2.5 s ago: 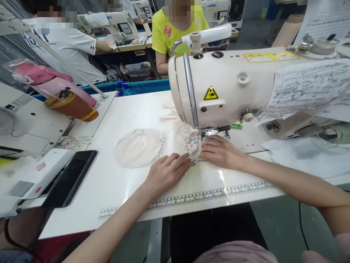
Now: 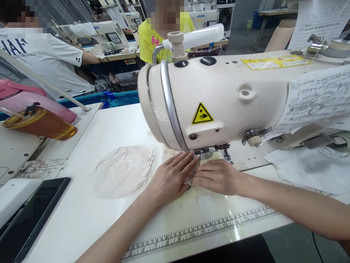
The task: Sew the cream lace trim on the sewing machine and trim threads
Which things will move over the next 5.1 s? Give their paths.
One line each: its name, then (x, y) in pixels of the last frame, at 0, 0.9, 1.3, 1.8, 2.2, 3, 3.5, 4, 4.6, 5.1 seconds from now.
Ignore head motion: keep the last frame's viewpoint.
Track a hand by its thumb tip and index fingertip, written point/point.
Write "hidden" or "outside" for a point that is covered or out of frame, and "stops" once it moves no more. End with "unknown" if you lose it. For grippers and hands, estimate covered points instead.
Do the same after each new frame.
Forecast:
cream lace-trimmed fabric piece: (189, 167) (191, 166) (193, 166) (190, 162) (189, 161) (189, 158) (184, 154) (181, 151) (180, 151) (179, 149)
left hand: (189, 177)/(199, 159) (193, 177)/(201, 158) (194, 178)/(201, 158) (193, 177)/(204, 166) (193, 172)/(197, 167) (192, 169)/(195, 159) (194, 171)/(200, 158) (193, 169)/(199, 157) stops
right hand: (196, 178)/(197, 181) (212, 163)/(208, 172) (210, 161)/(209, 167) (209, 162)/(206, 167) (208, 165)/(201, 172) (207, 161)/(199, 162) (208, 154)/(199, 157) (208, 153)/(199, 152) (204, 164)/(200, 158) (203, 163)/(200, 156)

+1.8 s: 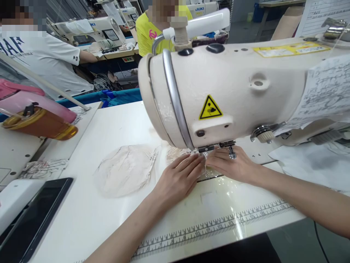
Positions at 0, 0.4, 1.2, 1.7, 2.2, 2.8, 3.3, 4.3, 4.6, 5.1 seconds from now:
cream lace-trimmed fabric piece: (194, 160) (192, 158) (191, 155) (186, 152) (184, 149) (182, 148) (181, 146) (175, 146) (177, 149) (177, 149)
cream lace-trimmed fabric piece: (125, 170) (125, 170) (125, 170) (125, 170) (125, 170) (125, 170) (125, 170) (125, 170) (127, 169) (133, 168)
left hand: (197, 174)/(207, 163) (196, 170)/(200, 165) (195, 167)/(198, 157) (197, 169)/(202, 156) (196, 167)/(202, 154) (197, 166)/(202, 153) (196, 166)/(200, 153) (190, 163)/(190, 155) (144, 167)/(144, 171) (132, 168)/(135, 171)
right hand: (213, 160)/(209, 164) (211, 162)/(204, 169) (210, 158)/(202, 159) (211, 151)/(202, 154) (211, 151)/(201, 150) (207, 161)/(202, 155) (207, 161)/(203, 153) (218, 155)/(213, 150) (216, 155)/(213, 147) (215, 152)/(216, 143)

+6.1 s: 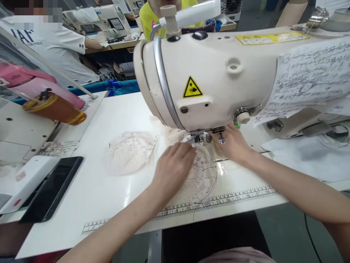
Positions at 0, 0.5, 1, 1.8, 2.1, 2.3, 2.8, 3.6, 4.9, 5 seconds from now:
cream lace-trimmed fabric piece: (194, 173) (191, 177) (192, 169) (191, 168) (190, 167) (190, 166) (188, 161) (189, 155) (190, 152) (189, 151)
left hand: (194, 153)/(196, 149) (194, 167)/(200, 149) (195, 160)/(200, 143) (195, 159)/(200, 143) (195, 159)/(200, 143) (195, 158)/(201, 142) (184, 195)/(193, 192) (192, 160)/(195, 163) (195, 163)/(202, 154) (194, 162)/(202, 154)
right hand: (217, 134)/(214, 140) (213, 144)/(203, 143) (214, 144)/(201, 140) (212, 142)/(201, 138) (213, 142)/(202, 138) (212, 142)/(203, 142) (209, 158)/(205, 161) (205, 159)/(205, 162) (206, 153)/(204, 155) (206, 153)/(203, 154)

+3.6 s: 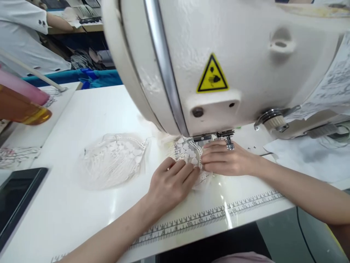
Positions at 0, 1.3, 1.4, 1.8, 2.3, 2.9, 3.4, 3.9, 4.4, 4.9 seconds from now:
cream lace-trimmed fabric piece: (189, 161) (190, 158) (188, 156) (187, 157) (186, 153) (188, 154) (186, 152) (185, 149) stops
left hand: (194, 168)/(197, 171) (196, 170)/(204, 160) (195, 169)/(204, 159) (198, 172)/(198, 166) (187, 165)/(193, 160) (184, 164)/(195, 151) (193, 165)/(199, 148) (195, 162)/(199, 147) (184, 160)/(191, 158) (188, 161)/(194, 148)
right hand: (207, 165)/(207, 169) (209, 158)/(206, 160) (209, 158)/(205, 160) (204, 162)/(203, 164) (201, 159)/(196, 163) (206, 152)/(199, 158) (208, 149)/(204, 153) (209, 144)/(202, 150) (207, 150)/(197, 152) (202, 155)/(194, 160)

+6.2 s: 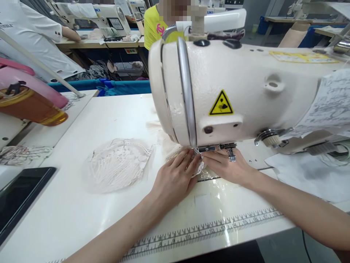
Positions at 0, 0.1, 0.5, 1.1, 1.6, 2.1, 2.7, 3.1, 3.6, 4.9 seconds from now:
cream lace-trimmed fabric piece: (188, 156) (188, 157) (188, 156) (184, 153) (183, 149) (180, 147) (181, 145) (179, 146) (177, 145) (176, 147)
left hand: (196, 171)/(200, 157) (197, 171)/(201, 156) (194, 173)/(204, 160) (188, 169)/(197, 159) (189, 168)/(194, 156) (192, 168)/(194, 154) (194, 168)/(198, 154) (194, 168)/(200, 158) (195, 166)/(195, 155) (172, 164)/(173, 156)
right hand: (213, 158)/(204, 158) (213, 158)/(205, 158) (214, 157)/(204, 156) (205, 163)/(197, 165) (207, 162)/(198, 164) (211, 160)/(199, 163) (213, 154)/(202, 154) (206, 155)/(202, 156) (202, 168)/(198, 157) (210, 157)/(210, 153)

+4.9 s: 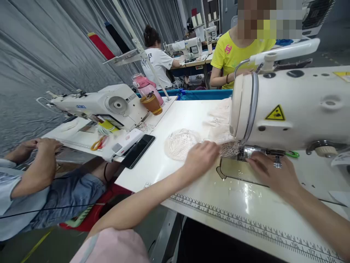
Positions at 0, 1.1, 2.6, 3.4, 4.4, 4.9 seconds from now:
cream lace-trimmed fabric piece: (182, 144) (227, 179) (222, 173) (226, 159) (229, 165) (231, 164)
left hand: (218, 153)/(219, 148) (247, 189)/(248, 181) (236, 163)/(243, 153) (230, 167)/(229, 161) (228, 163)/(243, 158) (226, 163)/(242, 156)
right hand: (252, 159)/(252, 156) (258, 163)/(246, 162) (254, 160)/(244, 160) (251, 165)/(244, 165) (251, 162)/(244, 166) (255, 160)/(248, 165)

